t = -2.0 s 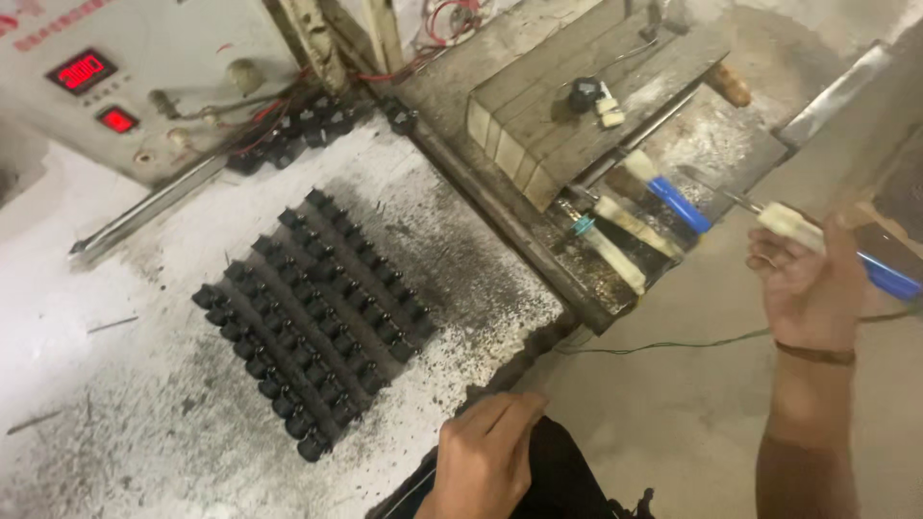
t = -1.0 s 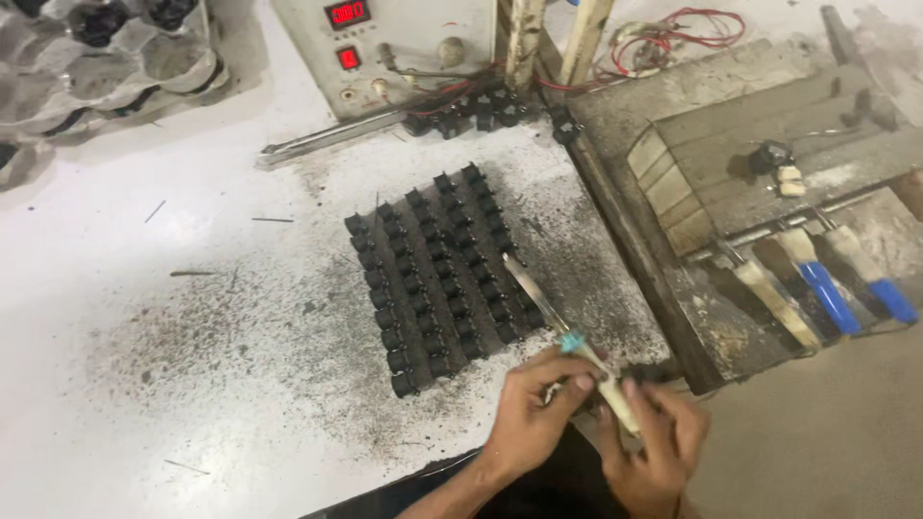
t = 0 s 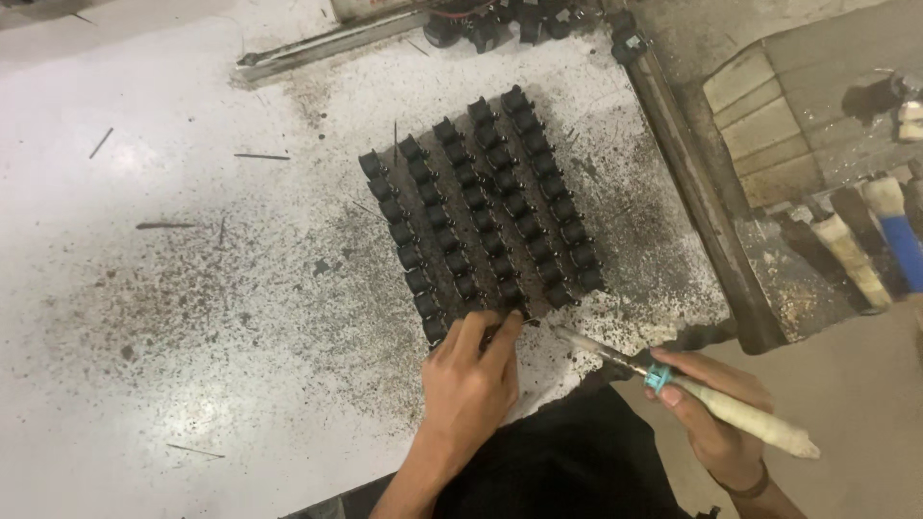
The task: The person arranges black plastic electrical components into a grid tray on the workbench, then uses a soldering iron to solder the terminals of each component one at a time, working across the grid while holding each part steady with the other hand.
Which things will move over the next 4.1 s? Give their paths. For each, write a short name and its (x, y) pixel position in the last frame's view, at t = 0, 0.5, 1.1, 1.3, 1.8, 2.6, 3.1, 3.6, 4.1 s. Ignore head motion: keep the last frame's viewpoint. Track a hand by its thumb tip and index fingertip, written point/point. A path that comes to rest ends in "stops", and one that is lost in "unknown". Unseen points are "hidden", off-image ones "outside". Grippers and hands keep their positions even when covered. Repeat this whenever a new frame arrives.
soldering iron with cream handle and teal collar: (678, 385) (658, 378) (645, 374) (645, 371) (652, 351) (627, 348) (637, 316) (596, 321) (627, 286)
thin solder wire: (528, 321) (528, 323) (530, 323) (534, 322) (522, 305) (523, 304) (513, 276) (516, 272) (503, 251)
left hand: (506, 341)/(518, 314) (507, 348)/(516, 325) (513, 351)/(520, 324) (515, 349)/(523, 327) (486, 335)/(501, 296) (495, 328)/(508, 306) (483, 302)/(501, 274) (501, 301)/(507, 284) (474, 279)/(490, 250)
right hand: (669, 388)/(662, 354) (665, 379)/(661, 346) (644, 375)/(647, 340) (642, 372)/(644, 340) (657, 343)/(653, 314) (627, 351)/(631, 321) (640, 316)/(635, 290) (594, 323)/(601, 291) (633, 285)/(625, 260)

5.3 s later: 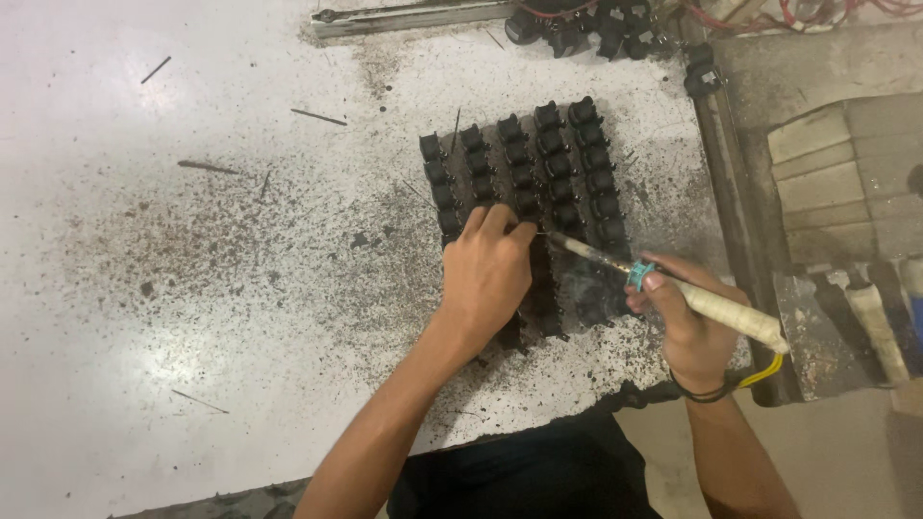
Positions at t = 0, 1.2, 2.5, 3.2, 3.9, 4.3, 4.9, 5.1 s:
soldering iron with cream handle and teal collar: (663, 285) (649, 252) (657, 225) (634, 217) (652, 199) (640, 191) (652, 166) (650, 163)
thin solder wire: (541, 232) (536, 209) (527, 174) (538, 180) (531, 165) (538, 158) (521, 133) (523, 136)
left hand: (512, 243)/(527, 228) (511, 226)/(523, 213) (501, 186)/(518, 165) (517, 202)/(527, 181) (503, 186)/(514, 173) (518, 189)/(528, 158) (496, 156)/(507, 136) (497, 155)/(505, 144)
right hand: (654, 275)/(650, 253) (633, 241)/(633, 218) (647, 215)/(641, 193) (616, 211)/(624, 185) (637, 190)/(631, 170) (616, 184)/(619, 160) (636, 155)/(631, 139) (631, 156)/(627, 135)

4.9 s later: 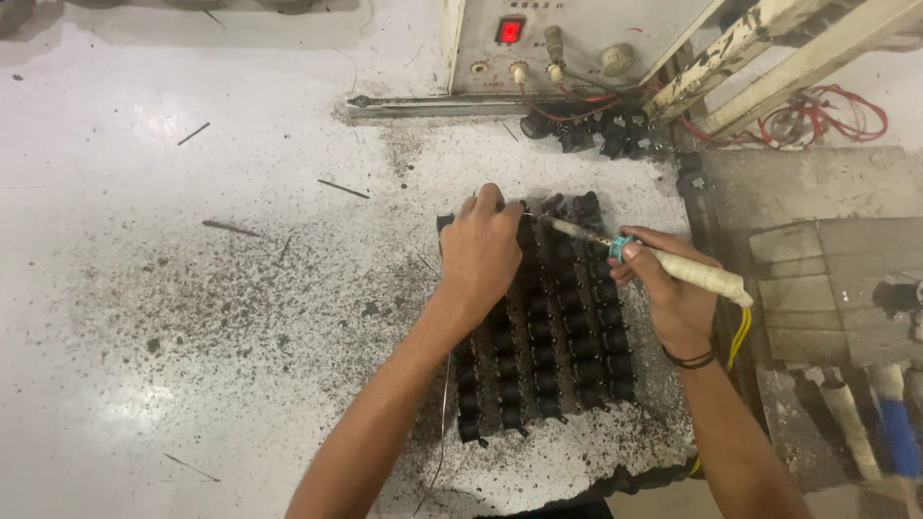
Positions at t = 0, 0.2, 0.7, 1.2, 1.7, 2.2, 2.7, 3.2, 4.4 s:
soldering iron with cream handle and teal collar: (646, 257) (645, 254) (634, 253) (627, 250) (612, 258) (604, 251) (632, 257) (613, 280) (611, 309)
thin solder wire: (528, 215) (529, 216) (534, 218) (536, 216) (488, 218) (505, 223) (481, 211) (502, 242) (505, 267)
left hand: (503, 233)/(515, 216) (504, 231)/(512, 221) (512, 237)/(521, 223) (516, 234)/(527, 209) (462, 234)/(474, 219) (487, 236)/(495, 222) (464, 228)/(464, 223) (475, 257)/(488, 245) (481, 286)/(490, 271)
right hand: (632, 246)/(627, 229) (628, 246)/(624, 226) (617, 244)/(615, 224) (605, 242)/(608, 220) (599, 252)/(594, 231) (587, 246)/(586, 224) (612, 247)/(610, 226) (598, 273)/(596, 249) (596, 302)/(594, 276)

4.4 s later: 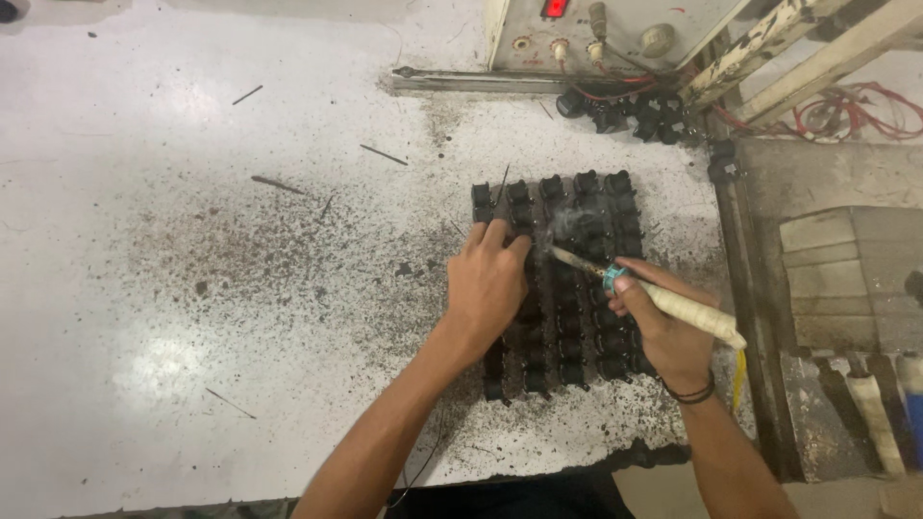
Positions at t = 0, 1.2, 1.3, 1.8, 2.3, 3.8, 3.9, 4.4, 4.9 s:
soldering iron with cream handle and teal collar: (637, 288) (627, 285) (626, 284) (642, 323) (629, 319) (656, 345) (658, 354) (643, 374) (636, 372)
thin solder wire: (534, 244) (539, 242) (536, 243) (533, 266) (539, 265) (523, 273) (516, 284) (541, 313) (534, 305)
left hand: (509, 261)/(519, 247) (517, 268)/(527, 248) (513, 255)/(520, 241) (510, 272)/(516, 263) (520, 287)/(527, 273) (511, 286)/(510, 277) (502, 301)/(507, 287) (524, 326)/(530, 312) (520, 309)/(521, 300)
right hand: (623, 281)/(622, 256) (605, 276)/(610, 253) (609, 276)/(614, 254) (628, 317)/(633, 291) (606, 308)/(615, 284) (642, 338)/(643, 312) (646, 350)/(645, 322) (628, 365)/(631, 339) (620, 364)/(626, 337)

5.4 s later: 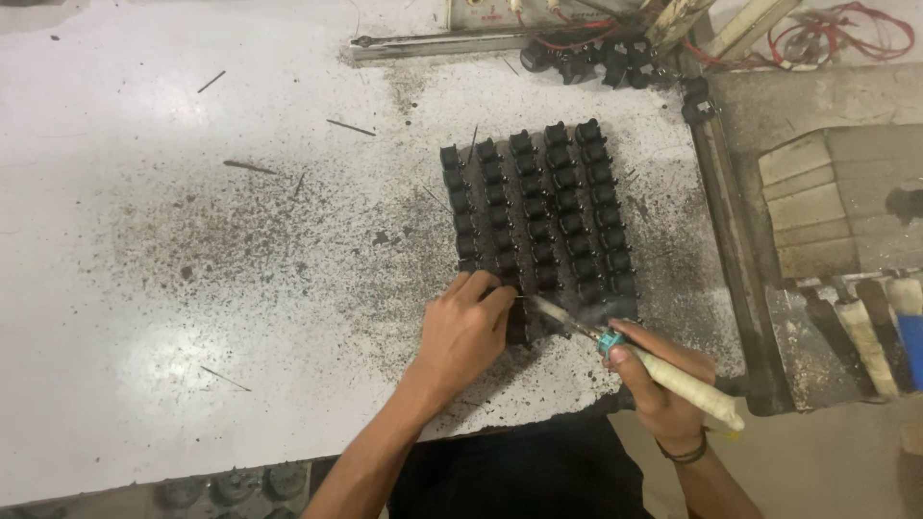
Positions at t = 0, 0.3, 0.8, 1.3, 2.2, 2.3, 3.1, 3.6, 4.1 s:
soldering iron with cream handle and teal collar: (632, 356) (614, 359) (631, 350) (635, 389) (626, 387) (617, 388) (639, 419) (624, 418) (626, 409)
thin solder wire: (522, 296) (525, 294) (515, 285) (527, 319) (535, 316) (535, 315) (527, 346) (535, 343) (537, 340)
left hand: (501, 304)/(509, 292) (508, 309)/(517, 292) (497, 306)/(504, 291) (501, 335)/(514, 313) (513, 341)/(528, 317) (513, 337)/(525, 315) (509, 363)/(517, 344) (518, 367)/(527, 343) (522, 358)/(528, 343)
right hand: (617, 346)/(620, 321) (594, 348)/(604, 323) (612, 342)/(617, 316) (622, 382)/(626, 354) (605, 374)/(613, 348) (600, 376)/(609, 351) (621, 408)/(630, 379) (603, 406)/(612, 380) (602, 396)/(612, 370)

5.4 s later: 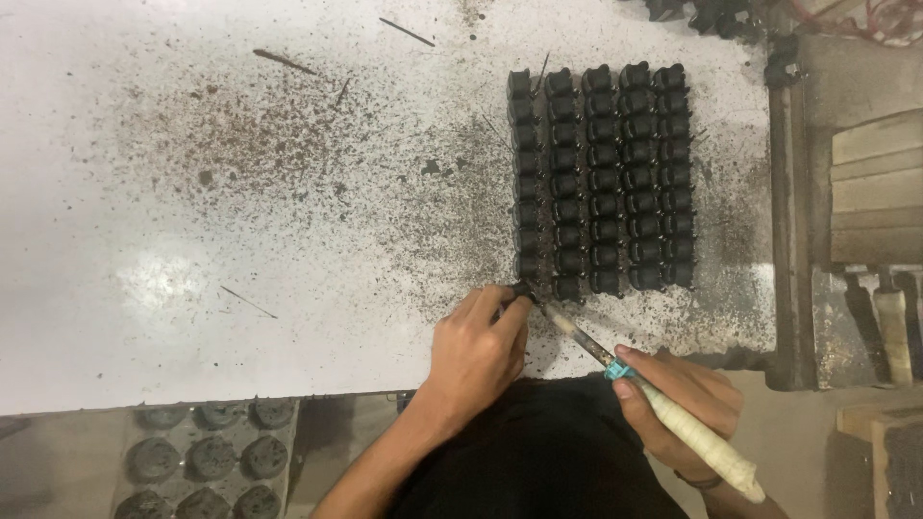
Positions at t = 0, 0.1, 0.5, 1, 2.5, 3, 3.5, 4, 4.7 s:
soldering iron with cream handle and teal collar: (640, 388) (639, 387) (633, 383) (655, 367) (661, 331) (646, 328) (626, 327) (652, 293) (631, 292)
thin solder wire: (534, 301) (537, 301) (539, 301) (533, 285) (506, 266) (539, 256) (537, 251) (513, 205) (535, 221)
left hand: (516, 320)/(523, 302) (519, 319)/(526, 301) (525, 318)/(529, 300) (513, 317)/(525, 286) (487, 284)/(501, 264) (515, 269)/(524, 253) (520, 271)/(525, 258) (491, 225)/(499, 215) (512, 243)/(520, 234)
right hand: (619, 377)/(623, 347) (619, 377)/(622, 348) (611, 373)/(615, 344) (645, 359)/(644, 331) (646, 317)/(648, 291) (632, 318)/(637, 291) (604, 315)/(612, 288) (641, 281)/(643, 254) (611, 282)/(619, 255)

